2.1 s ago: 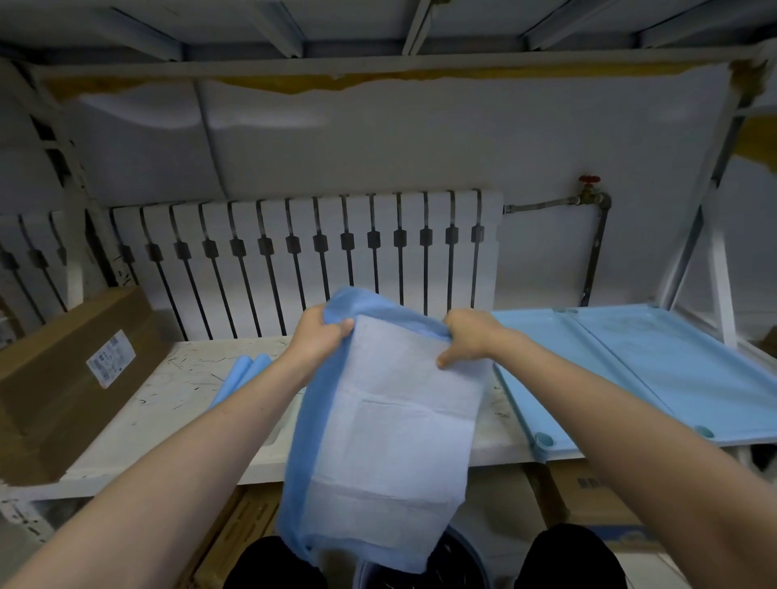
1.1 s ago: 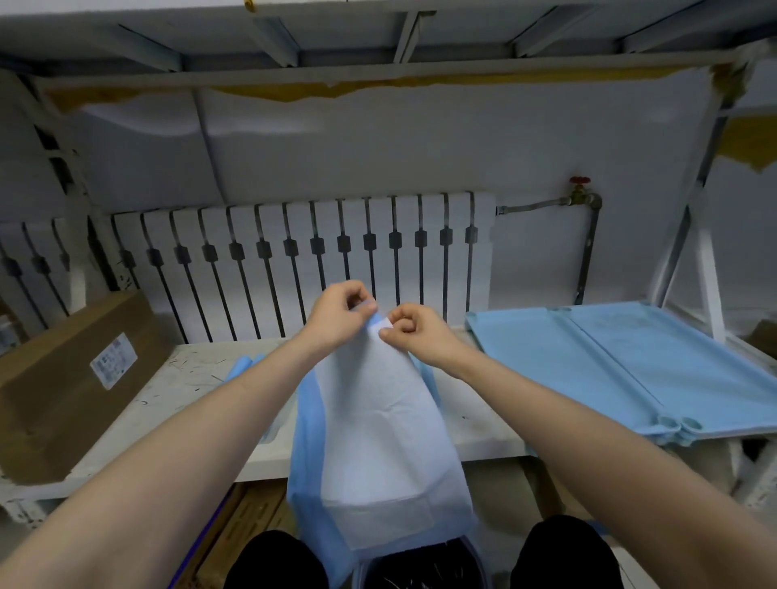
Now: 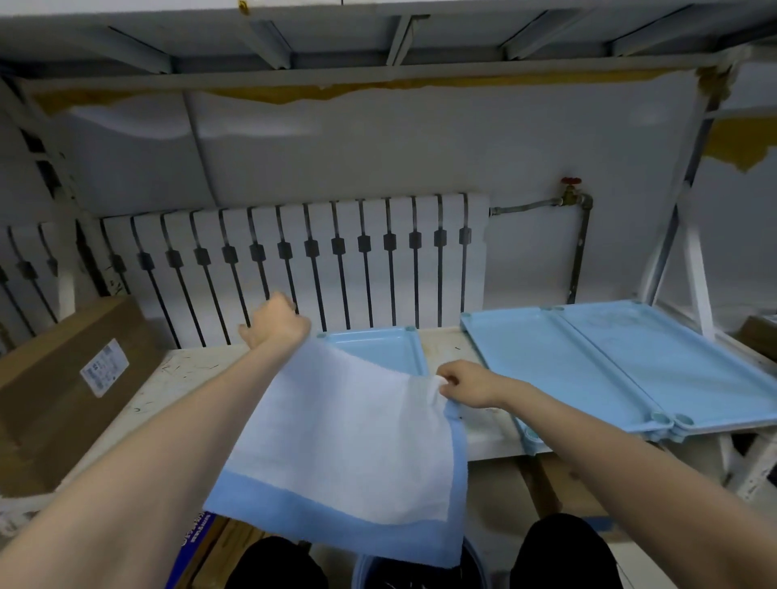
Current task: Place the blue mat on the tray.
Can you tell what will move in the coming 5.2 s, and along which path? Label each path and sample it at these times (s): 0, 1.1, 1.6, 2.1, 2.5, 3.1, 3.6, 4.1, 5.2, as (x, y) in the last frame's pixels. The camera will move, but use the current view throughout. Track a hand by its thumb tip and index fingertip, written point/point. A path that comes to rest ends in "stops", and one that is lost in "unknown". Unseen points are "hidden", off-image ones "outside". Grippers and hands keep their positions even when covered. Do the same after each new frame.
white pad with blue border: (346, 447) (355, 449) (355, 448) (356, 443) (356, 446) (356, 441) (366, 443) (380, 438) (408, 386)
left hand: (291, 318)/(291, 310) (390, 353)/(366, 362) (388, 352)/(378, 364) (373, 340)/(373, 350) (375, 344)/(374, 358) (377, 348)/(374, 361) (348, 374)/(340, 374) (330, 363)/(334, 364) (289, 341)/(294, 344)
right hand: (445, 387)/(453, 390) (400, 344)/(404, 345) (399, 340)/(403, 342) (425, 329)/(412, 331) (413, 348)/(396, 335) (426, 317)/(418, 317) (427, 344)/(437, 348) (419, 368)/(424, 369) (457, 306)/(464, 311)

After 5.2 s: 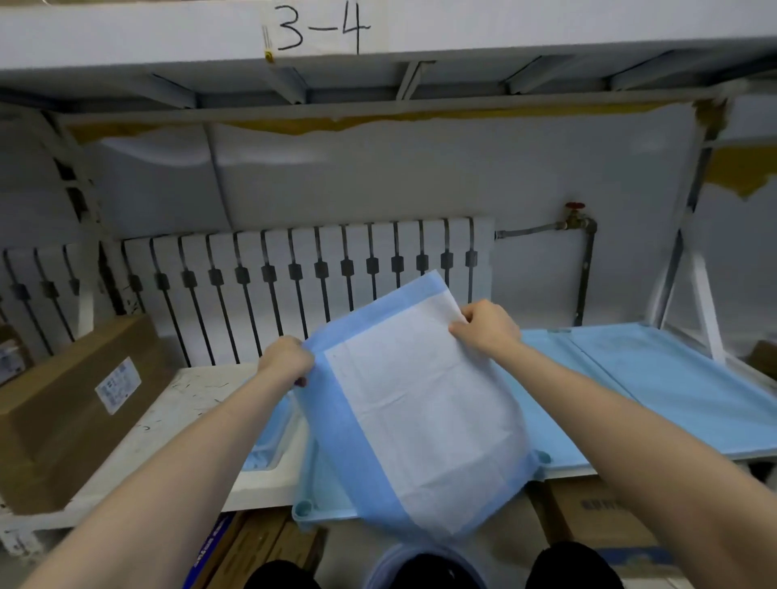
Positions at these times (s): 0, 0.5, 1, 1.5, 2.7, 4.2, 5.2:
white pad with blue border: (415, 407) (383, 302) (395, 406) (397, 448) (403, 451) (374, 423) (376, 417)
left hand: (299, 361)/(304, 364) (305, 267)/(321, 255) (322, 427)/(322, 433) (330, 449)/(348, 458) (362, 415)/(349, 409) (317, 406)/(298, 392) (303, 457)/(288, 440)
right hand: (464, 328)/(471, 333) (456, 285)/(448, 281) (469, 423)/(454, 435) (459, 440)/(460, 443) (430, 375)/(422, 373) (415, 377)/(427, 370) (444, 445)/(444, 439)

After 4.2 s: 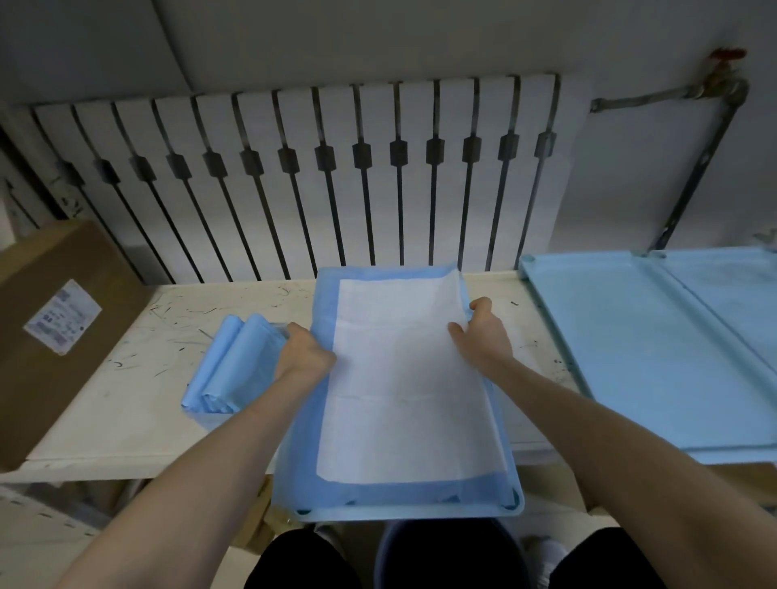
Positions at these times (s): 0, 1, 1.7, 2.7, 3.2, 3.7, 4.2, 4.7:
white pad with blue border: (398, 379) (403, 386) stops
left hand: (323, 356)/(298, 335) (303, 437)/(284, 410) (350, 370)/(348, 343) (386, 328)/(381, 307) (372, 315)/(368, 300) (375, 319)/(376, 315) (378, 315)/(371, 302) (395, 318)/(393, 312)
right hand: (455, 322)/(471, 312) (499, 430)/(497, 419) (448, 382)/(437, 358) (409, 320)/(400, 298) (457, 299)/(456, 274) (458, 292)/(446, 281) (458, 279)/(457, 260) (397, 325)/(396, 300)

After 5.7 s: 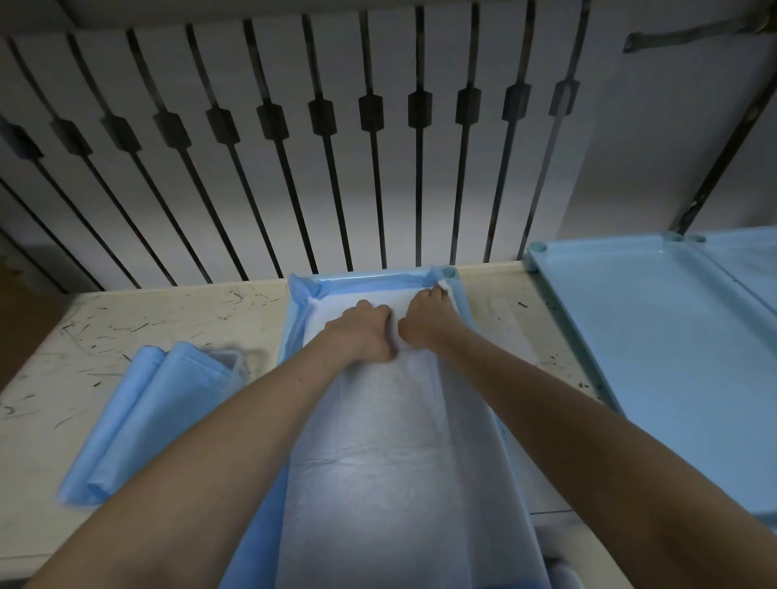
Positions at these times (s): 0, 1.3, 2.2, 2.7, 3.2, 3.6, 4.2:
left hand: (394, 352)/(386, 321) (376, 368)/(372, 321) (363, 573)/(366, 484) (282, 576)/(314, 443) outside/(314, 490) outside/(314, 485) (333, 415)/(335, 384)
right hand: (408, 312)/(424, 298) (413, 314)/(420, 311) (464, 534)/(475, 579) (500, 563)/(493, 576) (418, 573)/(406, 559) (476, 546)/(465, 533) (392, 398)/(370, 371)

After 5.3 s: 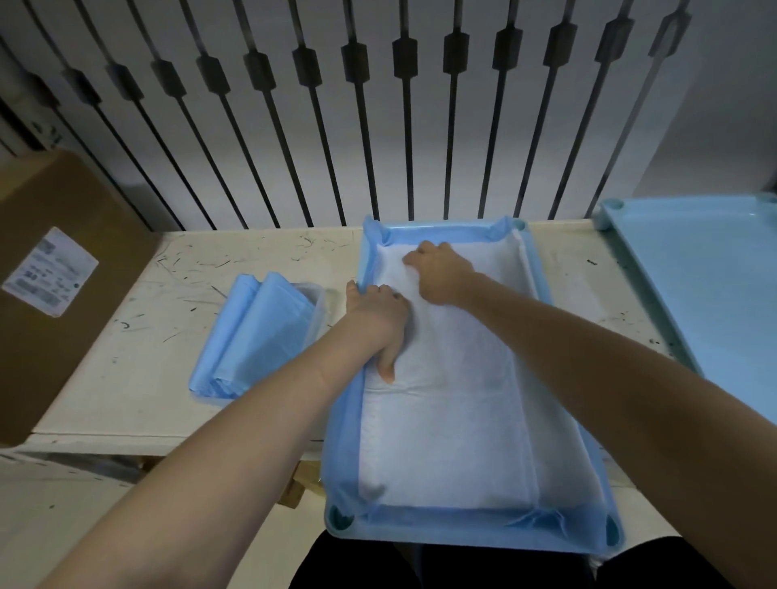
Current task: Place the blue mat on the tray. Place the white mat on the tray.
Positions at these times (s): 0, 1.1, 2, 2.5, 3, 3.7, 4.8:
light blue plastic tray: (722, 304) (722, 304) (722, 304) (722, 304) (722, 304) (722, 304) (754, 308)
left hand: (389, 376)/(394, 302) (375, 393)/(371, 357) (367, 478)/(379, 411) (351, 476)/(368, 412) (361, 471)/(376, 404) (432, 409)/(434, 345) (373, 419)/(349, 364)
right hand: (425, 275)/(411, 257) (442, 445)/(386, 434) (556, 452)/(540, 447) (527, 492)/(484, 393) (560, 464)/(522, 392) (494, 332)/(475, 301) (744, 426)/(748, 394)

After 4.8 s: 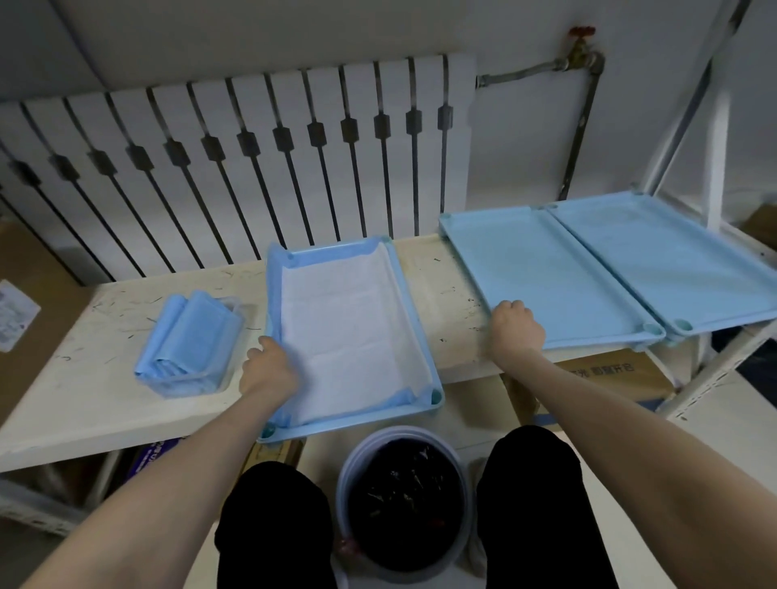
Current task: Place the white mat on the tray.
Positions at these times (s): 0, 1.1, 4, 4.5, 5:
white pad with blue border: (342, 330) (384, 311) (543, 283) stops
light blue plastic tray: (346, 335) (389, 320) (545, 290) stops
light blue plastic tray: (543, 276) (518, 292) (380, 288) (366, 307) (337, 331)
left hand: (282, 375)/(261, 342) (481, 320)/(482, 318) (299, 324)/(308, 317) (283, 342)/(293, 336) (262, 365)/(259, 365)
right hand: (504, 330)/(507, 313) (492, 363)/(487, 341) (566, 351)/(567, 357) (485, 326)/(482, 319) (430, 364)/(442, 368)

